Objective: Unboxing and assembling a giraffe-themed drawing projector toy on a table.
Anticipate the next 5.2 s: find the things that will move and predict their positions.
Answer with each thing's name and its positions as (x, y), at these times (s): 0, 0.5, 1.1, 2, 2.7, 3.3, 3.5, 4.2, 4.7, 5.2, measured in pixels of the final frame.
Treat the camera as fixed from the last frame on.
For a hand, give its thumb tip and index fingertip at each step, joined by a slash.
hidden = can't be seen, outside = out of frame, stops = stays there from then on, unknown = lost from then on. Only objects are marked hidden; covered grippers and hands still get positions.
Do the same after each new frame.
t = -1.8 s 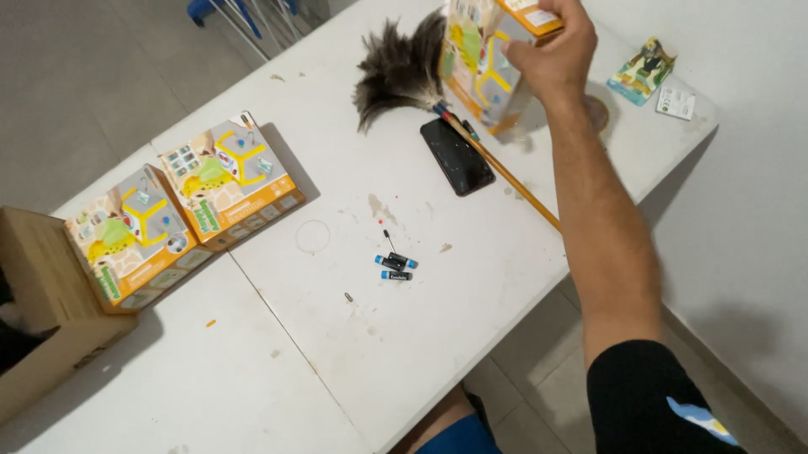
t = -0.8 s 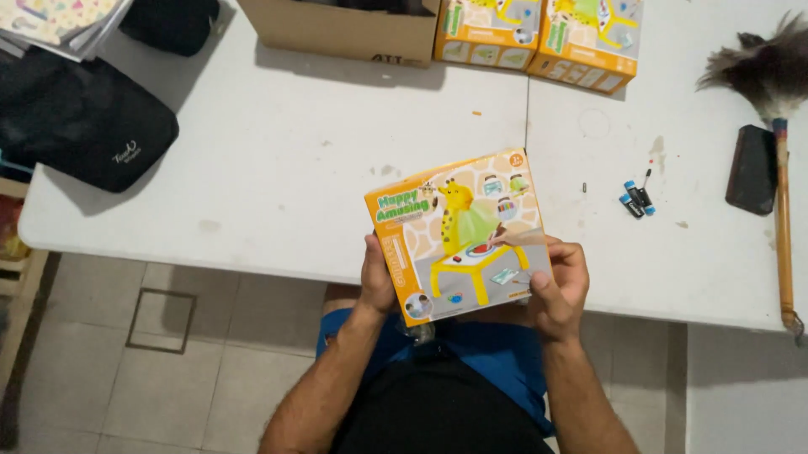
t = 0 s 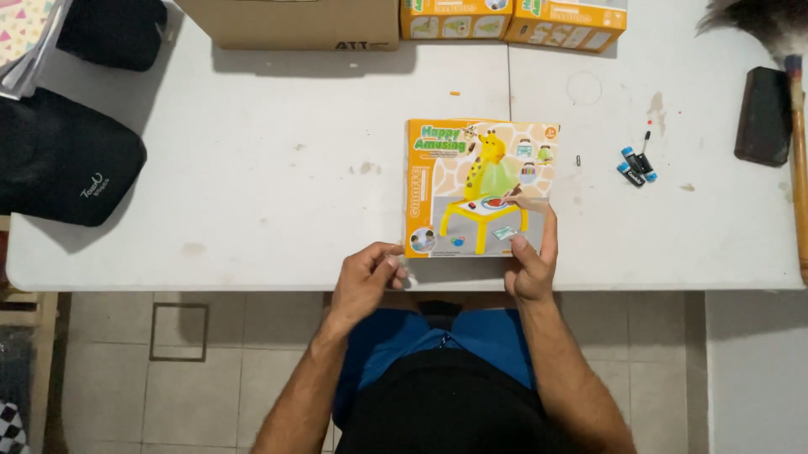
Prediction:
orange giraffe toy box: (480, 189) (469, 199) (470, 205) (471, 203) (480, 212) (470, 250) (461, 258) (435, 259) (420, 252) (426, 264)
crumpled scrap of clear tape: (404, 270) (287, 250) (129, 224) (146, 219) stops
left hand: (396, 260)/(407, 251) (177, 241)/(167, 203) (130, 237)/(80, 215) (411, 249)/(399, 206) (434, 253)/(425, 218) (396, 302)/(374, 251) (404, 304)/(376, 253) (393, 281)/(379, 245) (373, 263)/(376, 214) (393, 271)/(391, 230)
right hand: (513, 238)/(533, 197) (519, 241)/(517, 203) (523, 246)/(516, 206) (543, 231)/(529, 196) (545, 234)/(514, 201) (480, 258)/(479, 244) (479, 268)/(489, 220) (486, 327)/(507, 244) (497, 274)/(493, 217) (493, 290)/(495, 215)

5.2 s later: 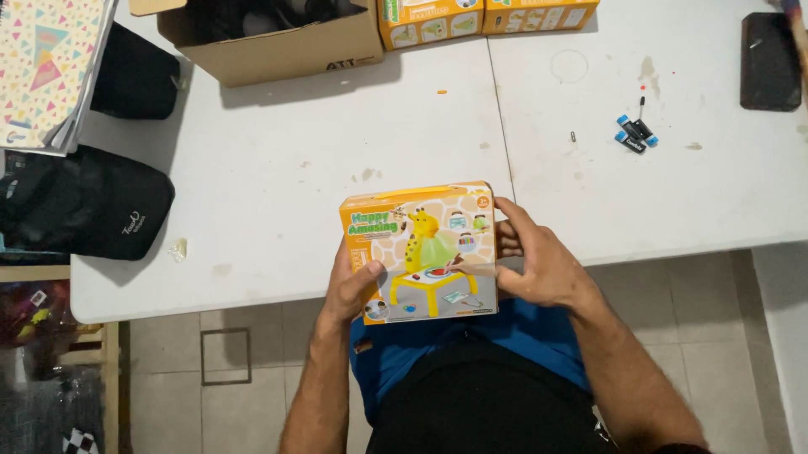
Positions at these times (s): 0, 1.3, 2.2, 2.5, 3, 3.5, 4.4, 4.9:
orange giraffe toy box: (420, 252) (430, 246) (398, 242) (316, 239) (251, 193) stops
clear plastic bag: hidden hidden (475, 218) (458, 203) (460, 194) (472, 207) (435, 212) (456, 213)
yellow giraffe projector: hidden hidden (471, 209) (453, 211) (457, 205) (475, 221) (430, 228) (435, 230)
yellow drawing board tray: hidden hidden (478, 254) (466, 209) (462, 197) (475, 208) (440, 218) (438, 218)
pack of colored markers with black eraser: hidden hidden hidden (420, 189) (426, 180) (430, 199) (387, 203) (393, 204)
left hand: (391, 264)/(388, 227) (373, 252)/(393, 210) (347, 249)/(351, 218) (268, 246)/(276, 228) (285, 219)/(272, 204) (438, 211)/(439, 185) (388, 218)/(401, 191) (390, 226)/(399, 196)
right hand: (496, 273)/(489, 200) (515, 232)/(502, 220) (487, 248)/(483, 218) (513, 207)/(503, 183) (511, 207)/(511, 185) (536, 225)/(526, 181) (532, 201)/(526, 187) (535, 207)/(556, 176)

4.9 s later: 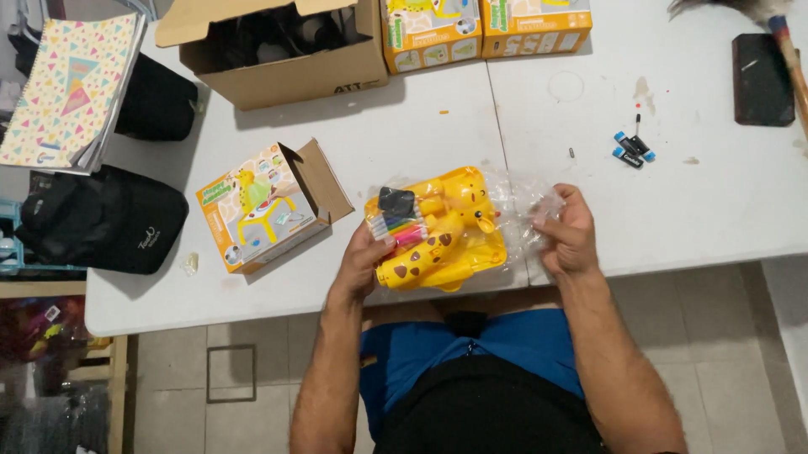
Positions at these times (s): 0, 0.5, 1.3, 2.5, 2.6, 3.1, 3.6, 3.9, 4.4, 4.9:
clear plastic bag: (457, 227) (453, 238) (458, 239) (460, 238) (454, 234) (375, 211) (376, 174) (324, 126) (228, 151) (253, 146)
yellow giraffe projector: (437, 243) (433, 251) (440, 248) (452, 247) (455, 242) (470, 231) (475, 222) (477, 219) (469, 220) (528, 146)
yellow drawing board tray: (439, 232) (433, 242) (441, 242) (451, 236) (455, 232) (470, 222) (479, 219) stops
pack of colored markers with black eraser: (398, 219) (398, 225) (400, 232) (414, 225) (418, 219) (405, 210) (408, 209) (402, 203) (402, 203) (379, 200)
left hand: (393, 240)/(402, 211) (392, 243)/(399, 217) (394, 243)/(399, 217) (370, 214)/(391, 208) (354, 211)/(379, 208) (290, 174)/(307, 177) (300, 143)/(315, 122) (225, 94)/(242, 66) (145, 192)/(126, 179) (411, 240)/(404, 217)
right hand: (534, 221)/(554, 192) (525, 239)/(544, 190) (537, 233)/(536, 206) (483, 266)/(471, 233) (486, 262)/(479, 215) (499, 246)/(492, 203) (517, 242)/(502, 196) (513, 231)/(508, 203) (497, 231)/(482, 205) (547, 166)/(544, 144)

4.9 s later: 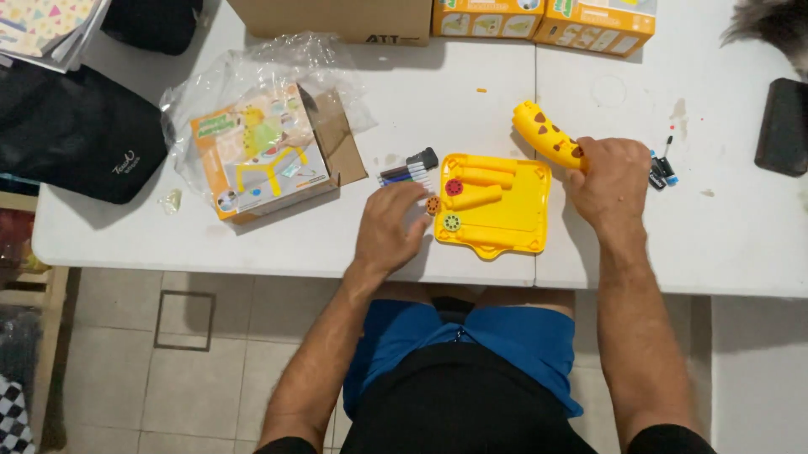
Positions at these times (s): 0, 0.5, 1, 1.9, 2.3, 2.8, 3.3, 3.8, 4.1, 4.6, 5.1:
yellow giraffe projector: (561, 146) (577, 160) stops
yellow drawing board tray: (492, 204) (492, 204) (492, 204) (492, 204) (492, 204) (492, 204) (493, 202) (496, 248) (499, 232) (499, 197) (385, 125)
yellow plastic table leg: (475, 197) (474, 199) (576, 209) (592, 216) (596, 217) (595, 217) (588, 220) stops
green slide disc: (451, 222) (451, 222) (451, 222) (453, 213) (456, 213) (434, 202) (413, 192) stops
pink slide disc: (453, 187) (453, 187) (453, 187) (456, 222) (454, 218) hidden hidden hidden hidden hidden (412, 211)
left hand: (429, 220)/(428, 195) (419, 204)/(422, 178) (439, 202)/(438, 190) (460, 226)/(458, 210) (464, 227)/(462, 212) (439, 207)/(439, 191) (452, 229)/(445, 220) (459, 229)/(448, 211) (446, 216)/(445, 202) (440, 221)/(443, 208) (380, 208)/(373, 186)
right hand: (576, 170)/(579, 147) (497, 204)/(488, 188) (574, 220)/(589, 207) (583, 225)/(602, 214) (585, 225)/(603, 215) (587, 225)/(607, 216) (538, 242)/(551, 228) (553, 230)/(563, 230) (545, 220)/(557, 221) (547, 225)/(559, 220) (549, 233)/(558, 222)

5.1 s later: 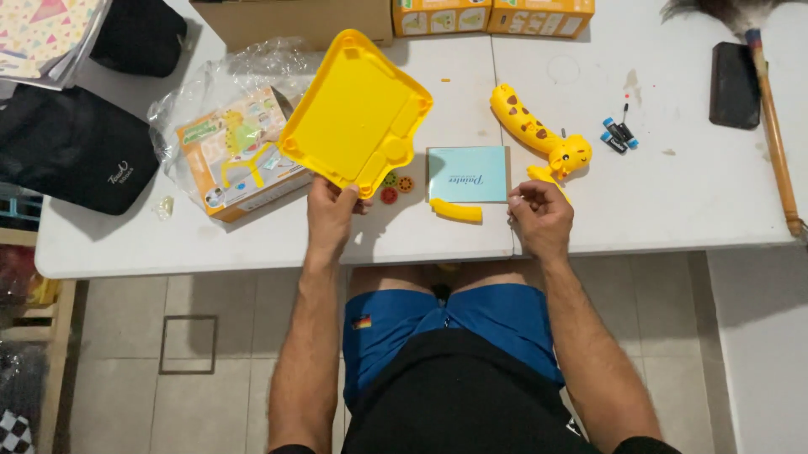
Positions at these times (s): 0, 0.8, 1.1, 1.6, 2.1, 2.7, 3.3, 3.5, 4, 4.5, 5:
yellow drawing board tray: (356, 116) (457, 219) (426, 228) (320, 207) (319, 214) (333, 215) (365, 216) (407, 222) (450, 202) (451, 197) (460, 190)
yellow plastic table leg: (456, 211) hidden hidden (447, 206) (425, 138) (414, 120) stops
light blue Painter booklet: (467, 174) (467, 174) (467, 174) (467, 174) (467, 174) (463, 172) (479, 170) (489, 162) (451, 213) (453, 200) (466, 189)
left hand: (354, 187)/(348, 170) (427, 209)/(410, 189) (350, 230)/(349, 205) (286, 220)/(279, 198) (283, 224)/(280, 198) (294, 224)/(295, 200) (326, 219)/(326, 201) (371, 221)/(374, 206) (422, 204)/(418, 185) (434, 206)/(415, 178) (437, 209)/(411, 178)
right hand: (517, 198)/(524, 185) (514, 228)/(513, 186) (478, 238)/(481, 189) (444, 238)/(452, 209) (433, 148)/(433, 132) (481, 199)/(473, 143) (509, 162)/(502, 149) (527, 147)/(525, 135) (472, 193)/(461, 184) (508, 187)/(519, 170) (557, 169)/(571, 130)

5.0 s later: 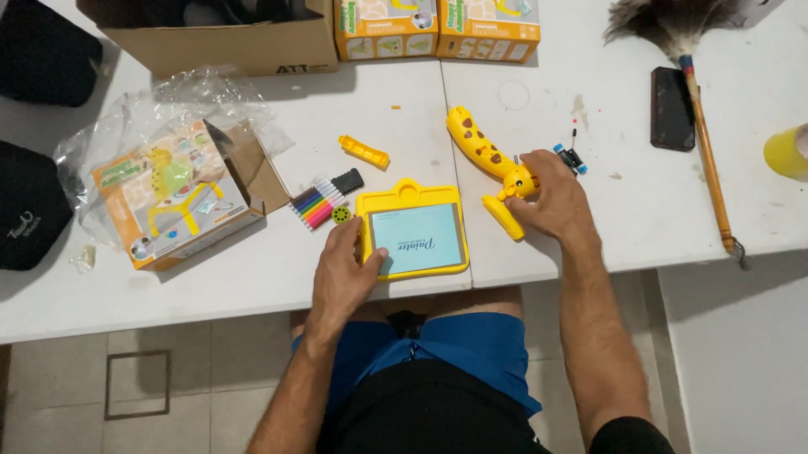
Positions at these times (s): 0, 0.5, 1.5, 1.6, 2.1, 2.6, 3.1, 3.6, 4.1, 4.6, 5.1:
yellow giraffe projector: (490, 158) (468, 236) (377, 233) (374, 235) (382, 245) (404, 249) (348, 246) (340, 248) (323, 250) stops
small yellow battery cover: hidden hidden hidden hidden hidden (436, 267) (544, 200) (550, 195) stops
left hand: (388, 255)/(360, 220) (447, 237)/(466, 209) (364, 224)/(404, 218) (360, 225)/(399, 213) (371, 241)/(411, 233) (396, 245)/(428, 239) (333, 247)/(351, 230) (329, 251)/(351, 241) (330, 254)/(352, 241) stops
right hand: (510, 202)/(521, 161) (505, 259)/(481, 227) (406, 305)/(424, 256) (407, 309)/(420, 264) (393, 327)/(414, 251) (414, 288)/(440, 265) (544, 209)/(554, 210) (591, 199)/(596, 200) (565, 208)/(573, 213) stops

